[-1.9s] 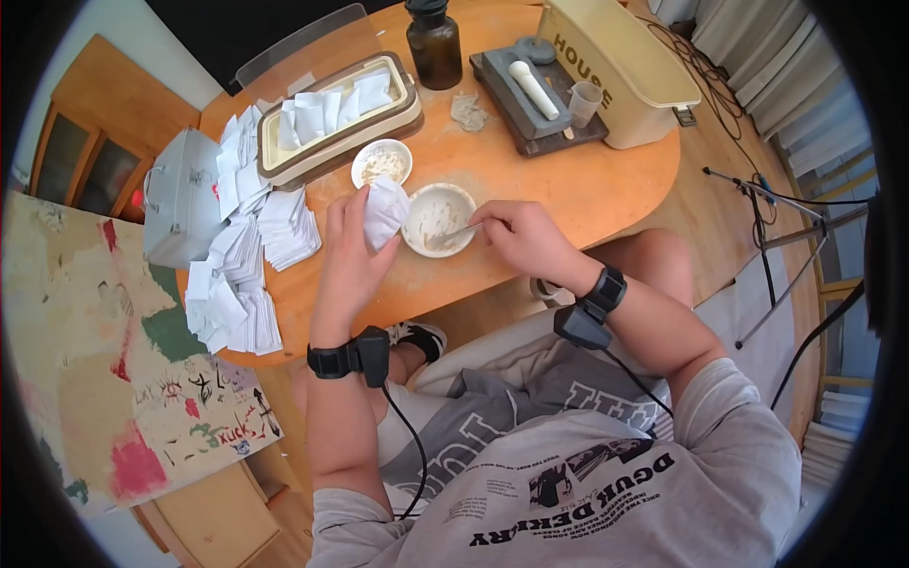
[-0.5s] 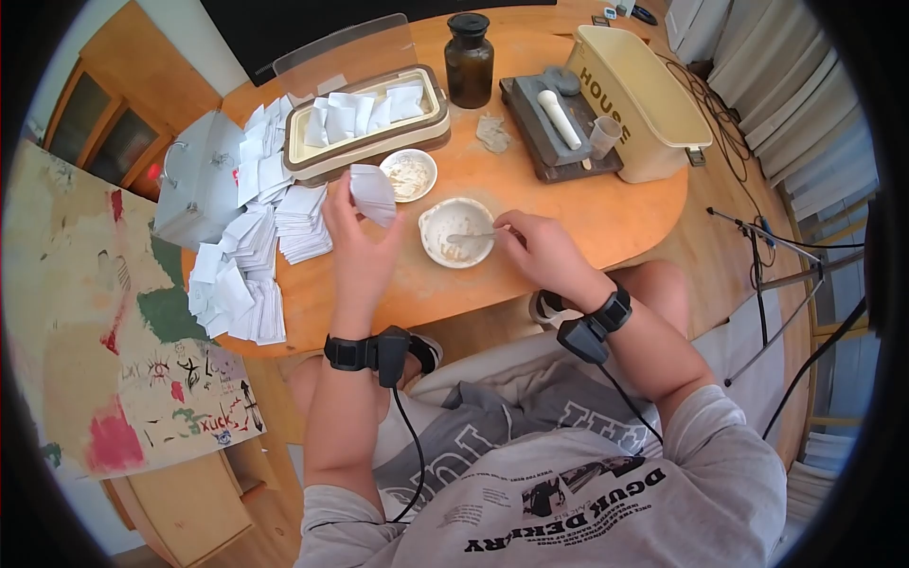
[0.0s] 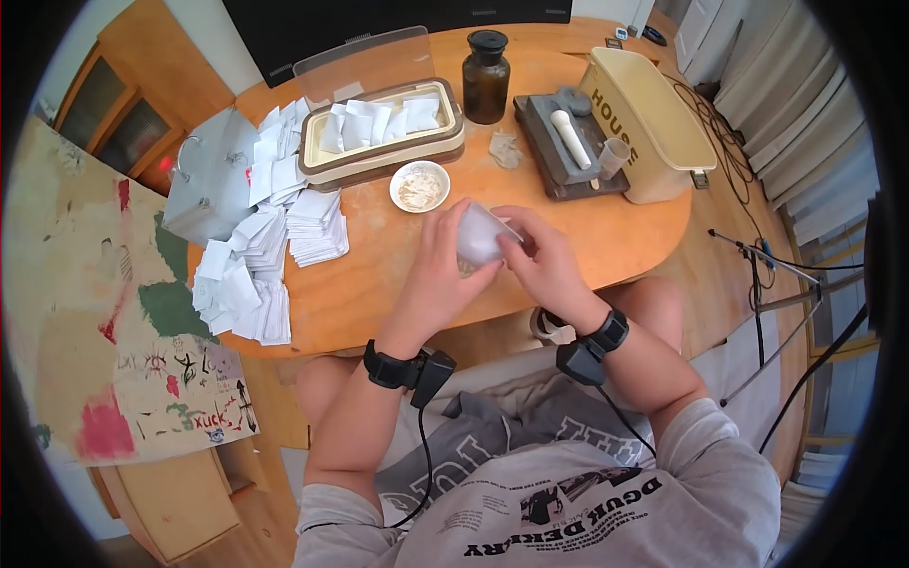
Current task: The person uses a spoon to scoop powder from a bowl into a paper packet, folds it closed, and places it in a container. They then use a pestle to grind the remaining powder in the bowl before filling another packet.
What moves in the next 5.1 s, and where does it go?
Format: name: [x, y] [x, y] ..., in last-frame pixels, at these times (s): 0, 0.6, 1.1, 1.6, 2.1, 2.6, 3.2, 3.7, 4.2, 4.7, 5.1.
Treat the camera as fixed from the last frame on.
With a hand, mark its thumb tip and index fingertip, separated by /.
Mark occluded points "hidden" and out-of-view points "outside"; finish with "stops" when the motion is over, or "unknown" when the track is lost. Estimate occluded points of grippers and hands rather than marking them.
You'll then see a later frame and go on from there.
metal spoon: hidden hidden [505, 245] [509, 242] [512, 242] [502, 246] [478, 240] [504, 232] stops
white paper packet: [483, 236] [473, 241] [328, 185] [307, 114] hidden hidden hidden hidden hidden hidden hidden
white paper packet: hidden hidden hidden hidden [318, 127] [310, 103] [436, 222] [448, 251] [448, 240] [452, 244] [456, 249]
left hand: [488, 262]/[467, 201] [482, 268]/[467, 230] [352, 191]/[324, 179] [334, 116]/[303, 112] [343, 143]/[306, 123] [331, 118]/[299, 102] [430, 244]/[418, 198] [450, 271]/[447, 226] [456, 254]/[445, 205] [458, 257]/[455, 212] [451, 267]/[458, 219]
right hand: [498, 246]/[492, 217] [492, 268]/[478, 240] [536, 226]/[526, 213] [533, 241]/[523, 231] [538, 235]/[527, 229] [526, 243]/[530, 230] [491, 241]/[487, 235] [516, 228]/[513, 224] stops

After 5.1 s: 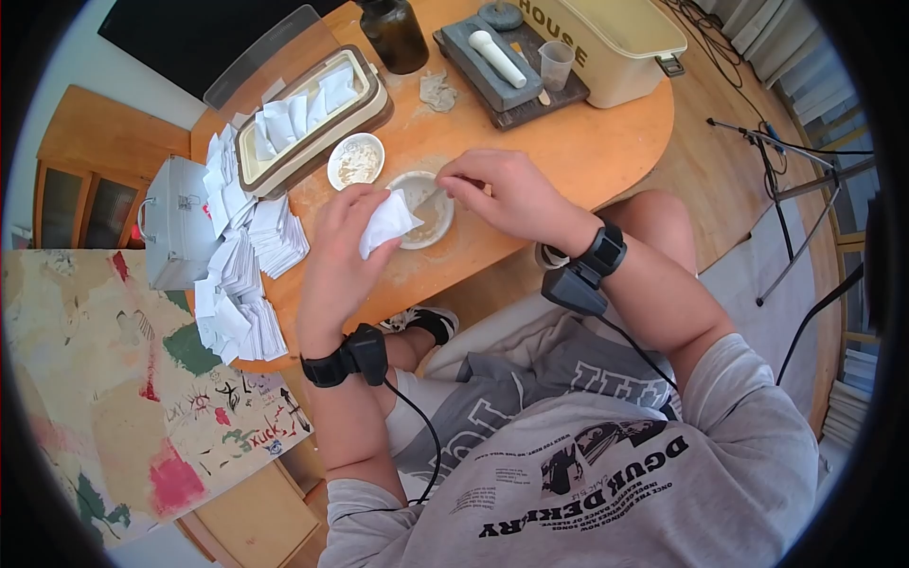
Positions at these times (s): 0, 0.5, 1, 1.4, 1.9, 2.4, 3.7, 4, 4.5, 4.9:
metal spoon: [430, 193] [420, 179] [426, 180] [424, 189] [428, 185] [432, 184] [440, 171] [444, 169] [449, 172] [452, 170]
white paper packet: [389, 224] [368, 215] [289, 221] [227, 248] hidden hidden hidden hidden hidden hidden
white paper packet: [264, 133] [264, 133] [264, 133] [264, 133] [264, 133] [259, 130] [388, 216] [394, 212] [409, 211] [408, 212]
left hand: [392, 244]/[380, 193] [370, 241]/[356, 186] [300, 239]/[266, 199] [238, 248]/[210, 242] [265, 141]/[245, 137] [273, 144]/[252, 130] [379, 240]/[373, 198] [379, 239]/[379, 194] [382, 231]/[388, 199] [380, 231]/[389, 195]
right hand: [446, 185]/[442, 183] [454, 171]/[444, 169] [458, 178]/[450, 174] [457, 183]/[449, 179] [457, 182]/[448, 178] [456, 184]/[450, 180] [462, 155]/[456, 153] stops

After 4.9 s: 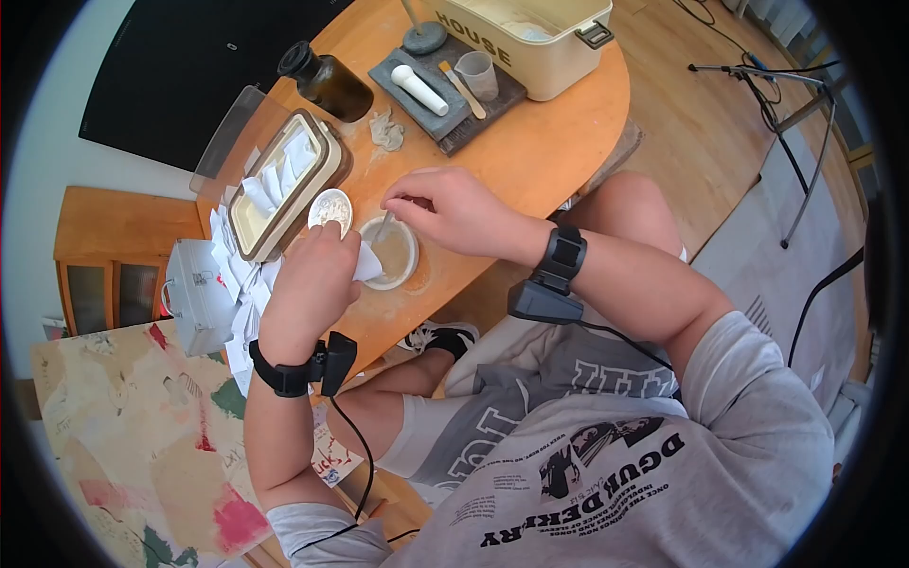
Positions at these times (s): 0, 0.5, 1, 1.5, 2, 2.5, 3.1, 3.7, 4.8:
white paper packet: [366, 263] [362, 262] [361, 263] [359, 264] [343, 271] [331, 273] [276, 289] hidden hidden
white paper packet: [257, 193] [257, 193] [257, 193] [257, 193] [257, 193] [257, 193] [257, 193] [254, 194] [347, 270]
left hand: [348, 284]/[348, 251] [341, 281]/[344, 246] [340, 278]/[345, 244] [337, 285]/[340, 250] [334, 294]/[335, 256] [322, 300]/[322, 258] [292, 312]/[265, 275] [267, 204]/[244, 205] [337, 301]/[324, 263]

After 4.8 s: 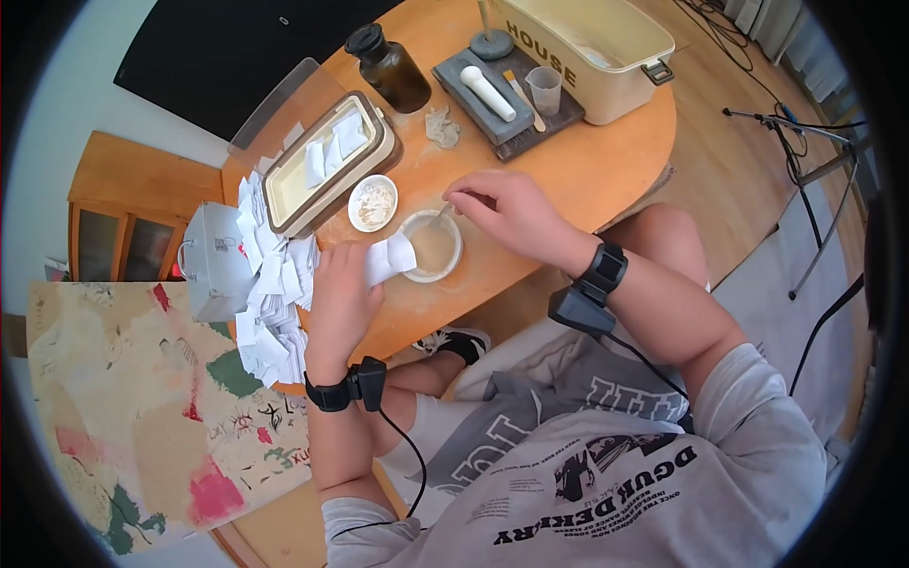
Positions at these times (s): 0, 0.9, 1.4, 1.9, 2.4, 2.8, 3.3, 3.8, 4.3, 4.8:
white paper packet: [391, 257] [402, 249] [411, 245] [416, 245] [423, 243] [409, 246] [259, 273] hidden hidden hidden
left hand: [374, 287]/[368, 246] [375, 273]/[382, 240] [375, 268]/[383, 237] [380, 260]/[390, 230] [394, 260]/[404, 223] [387, 267]/[394, 225] [274, 284]/[246, 255] [281, 238]/[252, 226] [330, 170]/[302, 164] [307, 187]/[287, 168]

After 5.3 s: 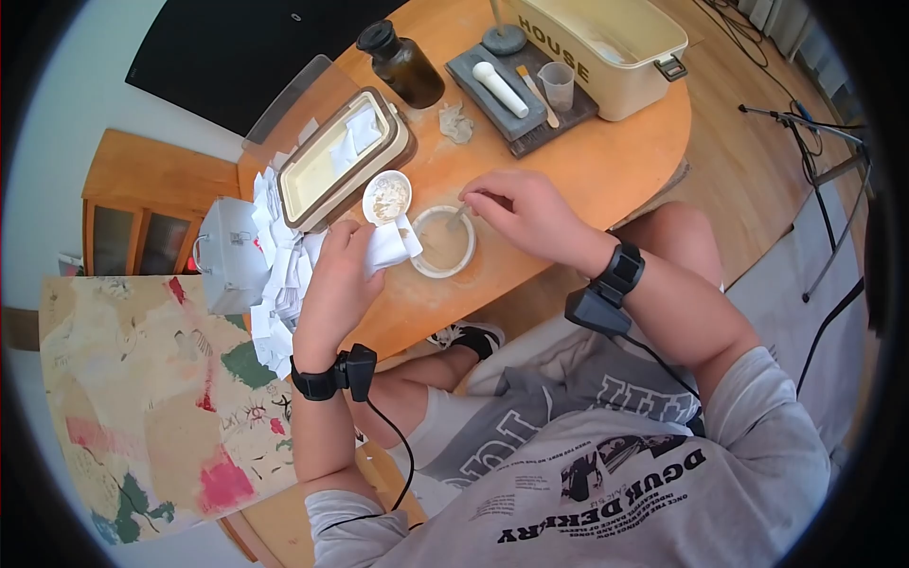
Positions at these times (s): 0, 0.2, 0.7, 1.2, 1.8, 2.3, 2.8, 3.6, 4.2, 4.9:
white paper packet: [392, 244] [402, 249] [418, 245] [423, 242] [427, 244] [431, 245] [431, 244] [381, 249] [269, 262] hidden
left hand: [377, 271]/[372, 228] [383, 272]/[383, 233] [390, 265]/[397, 233] [390, 256]/[400, 233] [390, 249]/[401, 232] [394, 247]/[408, 228] [395, 249]/[411, 228] [366, 280]/[369, 231] [285, 262]/[260, 255] [358, 155]/[335, 148]

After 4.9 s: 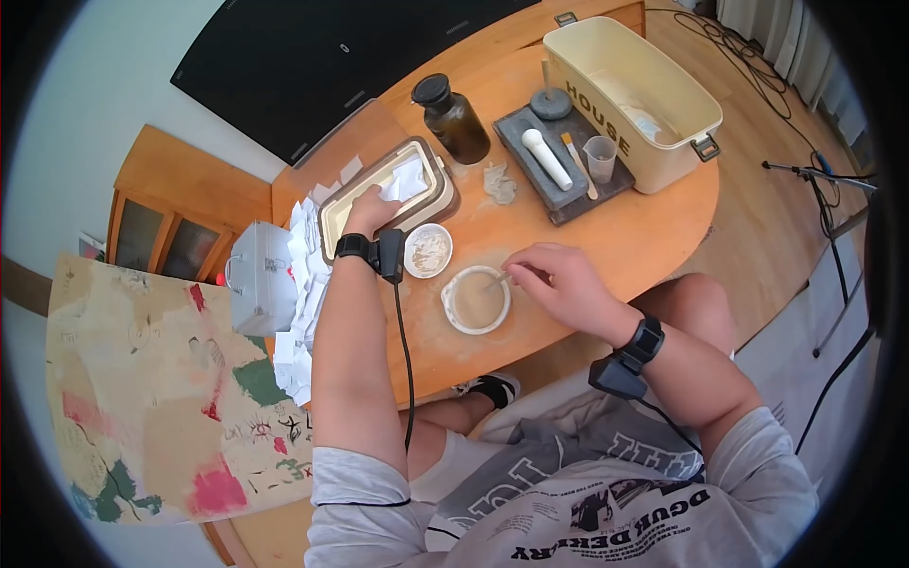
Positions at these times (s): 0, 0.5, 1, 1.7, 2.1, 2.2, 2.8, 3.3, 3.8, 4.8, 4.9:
metal spoon: [496, 281] [494, 283] [455, 282] [452, 291] [483, 259] [484, 259] [491, 263] [491, 268] stops
white paper packet: [391, 187] [369, 180] [423, 259] [440, 284] [436, 299] [438, 304] [446, 306] [451, 303] [451, 302] [460, 297] [460, 297]
left hand: [402, 202]/[379, 191] [384, 201]/[356, 178] [433, 281]/[398, 243] [451, 306]/[421, 267] [443, 322]/[421, 285] [441, 328]/[425, 289] [437, 329]/[440, 287] [441, 326]/[445, 287] [440, 323]/[443, 290] [439, 322]/[449, 280] [440, 321]/[450, 280]
right hand: [512, 270]/[509, 267] [512, 275]/[506, 272] [492, 283]/[479, 275] [481, 290]/[469, 284] [515, 253]/[500, 252] [518, 251]/[503, 248] [518, 255]/[507, 251] stops

